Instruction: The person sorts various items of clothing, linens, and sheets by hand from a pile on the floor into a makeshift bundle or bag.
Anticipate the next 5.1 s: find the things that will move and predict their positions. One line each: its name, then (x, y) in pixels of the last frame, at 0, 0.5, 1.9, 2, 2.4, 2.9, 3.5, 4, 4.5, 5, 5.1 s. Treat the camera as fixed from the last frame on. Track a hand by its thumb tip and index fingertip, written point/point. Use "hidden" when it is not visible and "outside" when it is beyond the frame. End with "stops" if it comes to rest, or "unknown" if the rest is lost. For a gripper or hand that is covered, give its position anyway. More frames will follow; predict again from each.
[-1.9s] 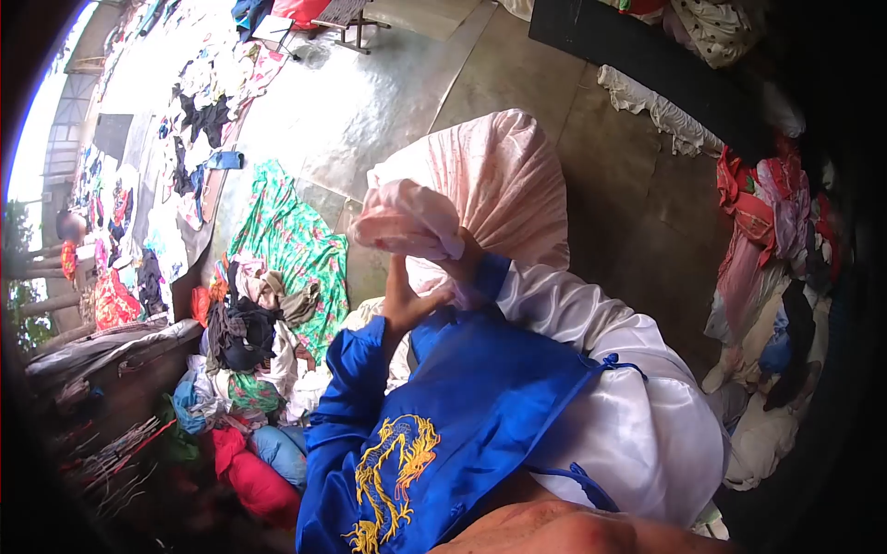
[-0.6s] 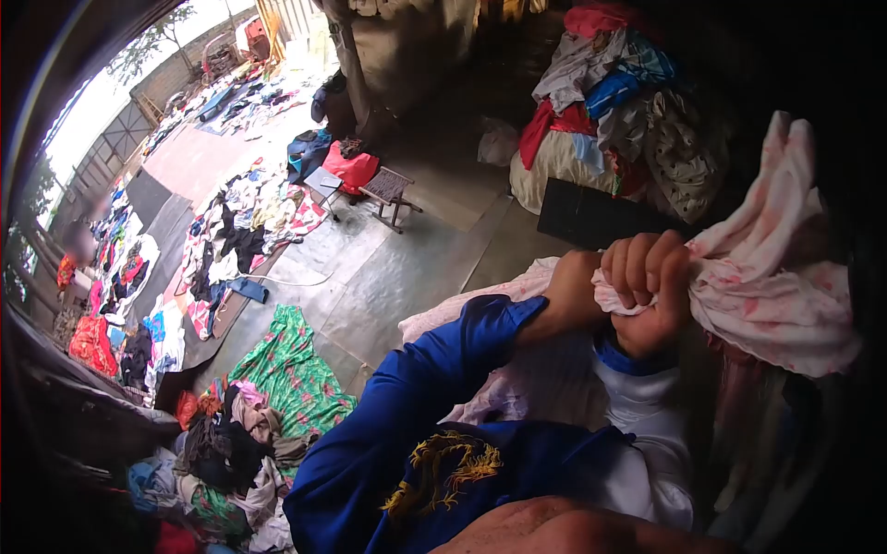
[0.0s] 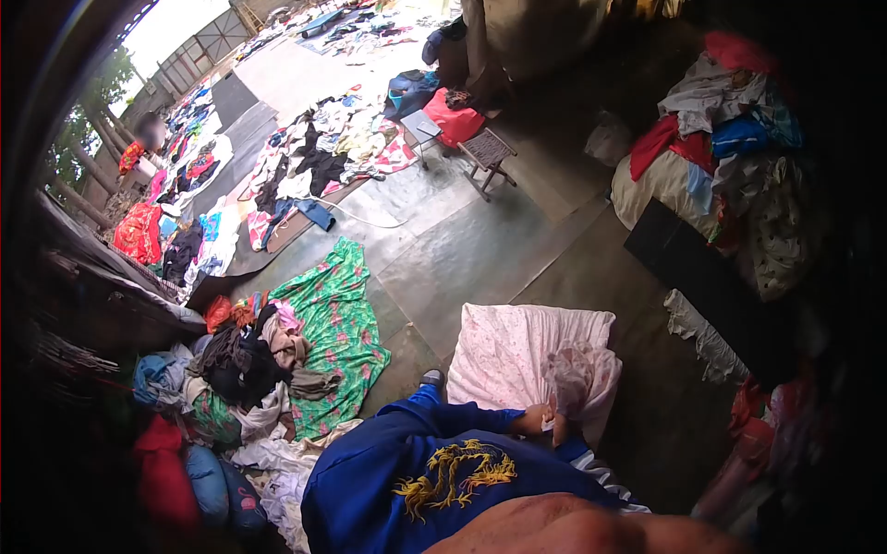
pink floral sheet bundle of clothes: (534, 360) (545, 424) (548, 373) (548, 372) (542, 374) (531, 374) (526, 358) (532, 375) (539, 361) (548, 371) (554, 374)
left hand: (552, 427)/(548, 423) (663, 398)/(648, 390) (536, 441)/(548, 420) (536, 444)/(550, 425) (524, 435)/(535, 421) (375, 411)/(381, 406) (486, 415)/(482, 395) (515, 441)/(517, 437) (511, 432)/(503, 433) (499, 434)/(503, 430) (500, 389)/(504, 391)
right hand: (557, 381)/(559, 393) (695, 398)/(676, 417) (540, 418)/(562, 389) (543, 420)/(562, 391) (534, 437)/(561, 395) (554, 427)/(562, 409) (592, 397)/(600, 384) (606, 398)/(617, 388) (586, 408)/(597, 397) (587, 414)/(601, 401) (597, 410)/(607, 399)

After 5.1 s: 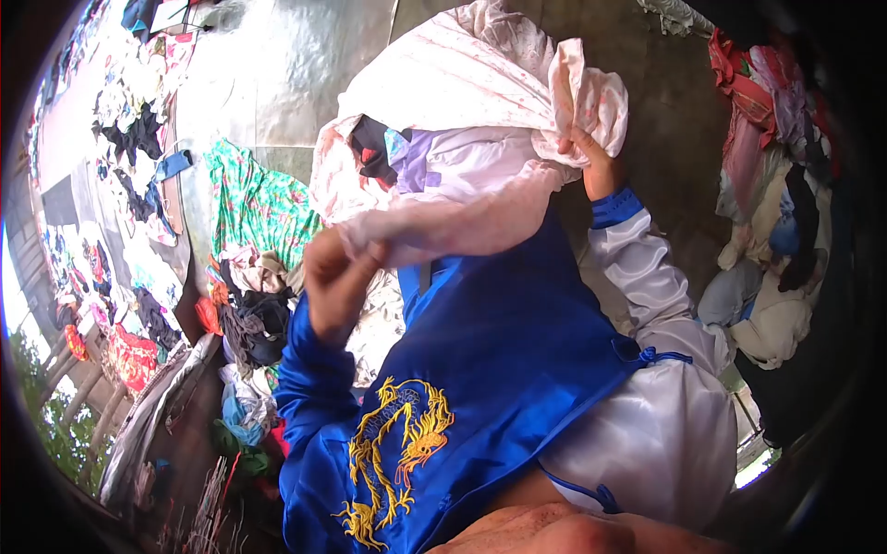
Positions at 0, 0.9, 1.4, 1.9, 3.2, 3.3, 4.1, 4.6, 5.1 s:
pink floral sheet bundle of clothes: (464, 125) (443, 134) (466, 134) (501, 169) (473, 100) (461, 102) (422, 109) (407, 102) (373, 101)
left hand: (378, 244)/(389, 234) (461, 184)/(453, 159) (451, 61)/(474, 58) (335, 67)/(341, 70) (453, 81)/(463, 88) (407, 101)/(403, 109) (422, 149)/(422, 126) (376, 166)/(394, 183) (361, 174)/(380, 167)
right hand: (575, 131)/(581, 107) (531, 99)/(528, 80) (524, 98)/(522, 61) (586, 12)/(582, 19) (525, 222)/(513, 202) (552, 157)/(547, 145) (622, 27)/(611, 32) (483, 120)/(481, 116) (349, 119)/(354, 120)

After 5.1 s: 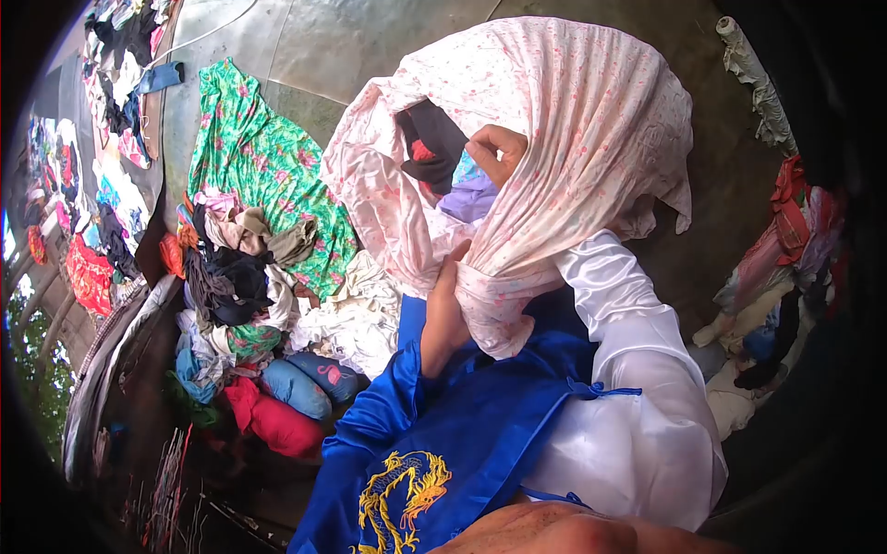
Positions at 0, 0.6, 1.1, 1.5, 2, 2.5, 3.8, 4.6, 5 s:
pink floral sheet bundle of clothes: (513, 145) (558, 132) (575, 142) (573, 141) (587, 147) (621, 172) (603, 168) (543, 154) (607, 159)
left hand: (458, 263)/(483, 252) (463, 187)/(459, 174) (419, 149)/(417, 142) (502, 154)/(469, 151) (544, 152)/(548, 150) (541, 207)/(544, 229) (556, 177)/(540, 205) (432, 164)/(441, 185) (632, 120)/(621, 88)
right hand: (465, 159)/(467, 158) (659, 171)/(669, 173) (677, 184)/(680, 190) (619, 158)/(641, 148) (618, 164)/(626, 160) (645, 213)/(633, 211) (703, 188)/(692, 189) (698, 190)/(692, 191) (582, 174)/(575, 149)

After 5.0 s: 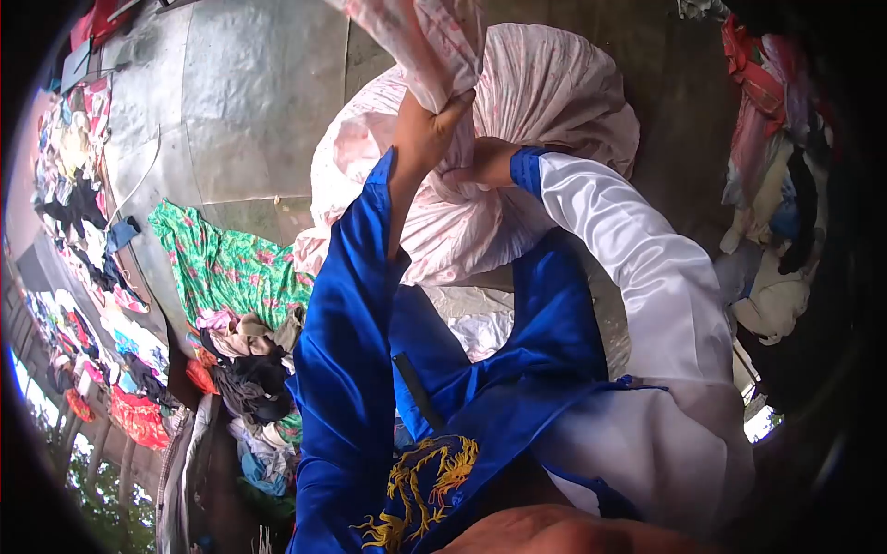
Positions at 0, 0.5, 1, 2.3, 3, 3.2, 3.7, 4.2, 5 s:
pink floral sheet bundle of clothes: (471, 152) (482, 142) (493, 138) (549, 128) (631, 142) (681, 195) (842, 314) (852, 241) (840, 243)
left hand: (455, 99)/(432, 69) (461, 152)/(446, 170) (459, 158)/(438, 162) (528, 148)/(520, 120) (555, 150)/(546, 126) (606, 224)/(599, 206) (757, 272)/(755, 261) (835, 164)/(828, 153) (824, 146)/(820, 138)
right hand: (460, 180)/(447, 155) (500, 201)/(504, 193) (494, 179)/(493, 166) (615, 186)/(617, 191) (753, 196)/(751, 196) (801, 187)/(801, 174) unknown

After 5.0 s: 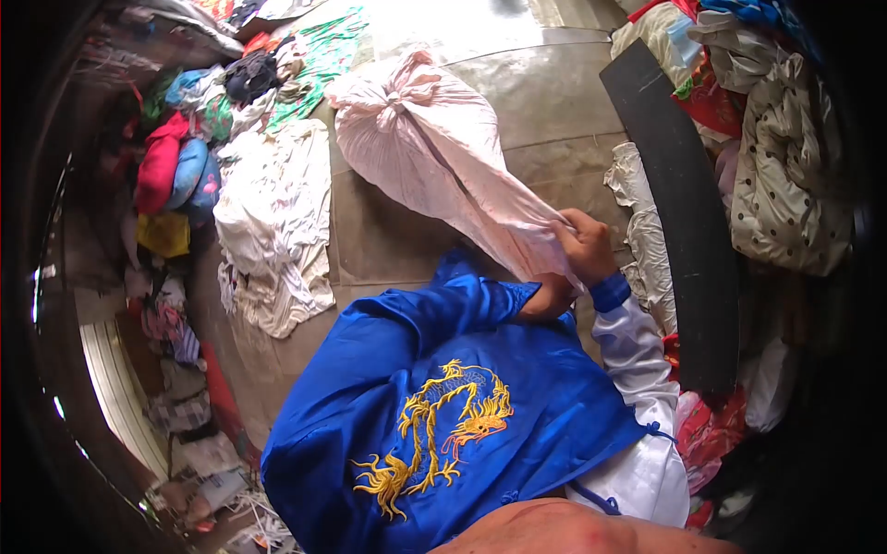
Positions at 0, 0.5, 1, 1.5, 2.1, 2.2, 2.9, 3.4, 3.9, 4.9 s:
pink floral sheet bundle of clothes: (419, 138) (440, 181) (422, 190) (436, 153) (414, 137) (400, 137) (354, 138) (339, 108) (331, 79) (363, 77)
left hand: (575, 292)/(578, 283) (541, 337)/(551, 330) (520, 331)/(528, 320) (547, 332)/(553, 325) (457, 358)/(457, 357) (443, 357)/(444, 356) (304, 311)/(309, 311) (269, 269)/(273, 272) (247, 145)/(250, 149) (346, 82)/(349, 79)
right hand: (558, 226)/(558, 221) (466, 351)/(457, 343) (552, 310)/(552, 305) (539, 312)/(534, 313) (567, 245)/(570, 232) (553, 225)/(558, 213) (466, 64)/(464, 67) (408, 30)/(409, 33) (376, 35)/(374, 44) (336, 99)/(331, 103)

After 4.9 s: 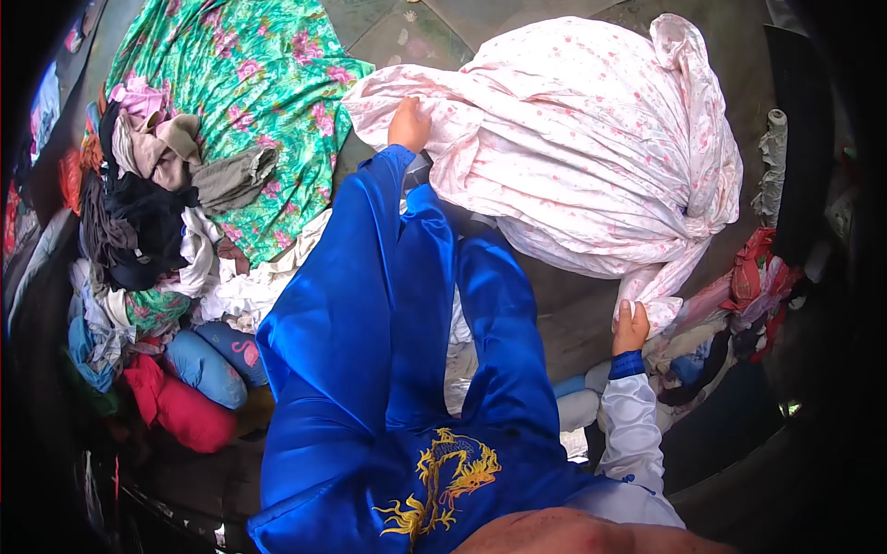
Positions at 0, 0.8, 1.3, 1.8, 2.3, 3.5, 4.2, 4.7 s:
pink floral sheet bundle of clothes: (582, 150) (612, 190) (624, 194) (689, 236) (720, 341) (744, 331) (770, 385) (791, 227)
left hand: (428, 116)/(417, 100) (531, 352)/(538, 344) (576, 259)/(557, 227) (249, 453)/(249, 447) (598, 477)/(586, 473) (244, 391)/(241, 332) outside unknown
right hand: (627, 301)/(623, 313) (604, 294)/(611, 262) (587, 292)/(593, 282) (681, 324)/(687, 309) (678, 388)/(680, 360) (736, 381)/(730, 373) (735, 367)/(724, 366) (722, 324)/(713, 325)

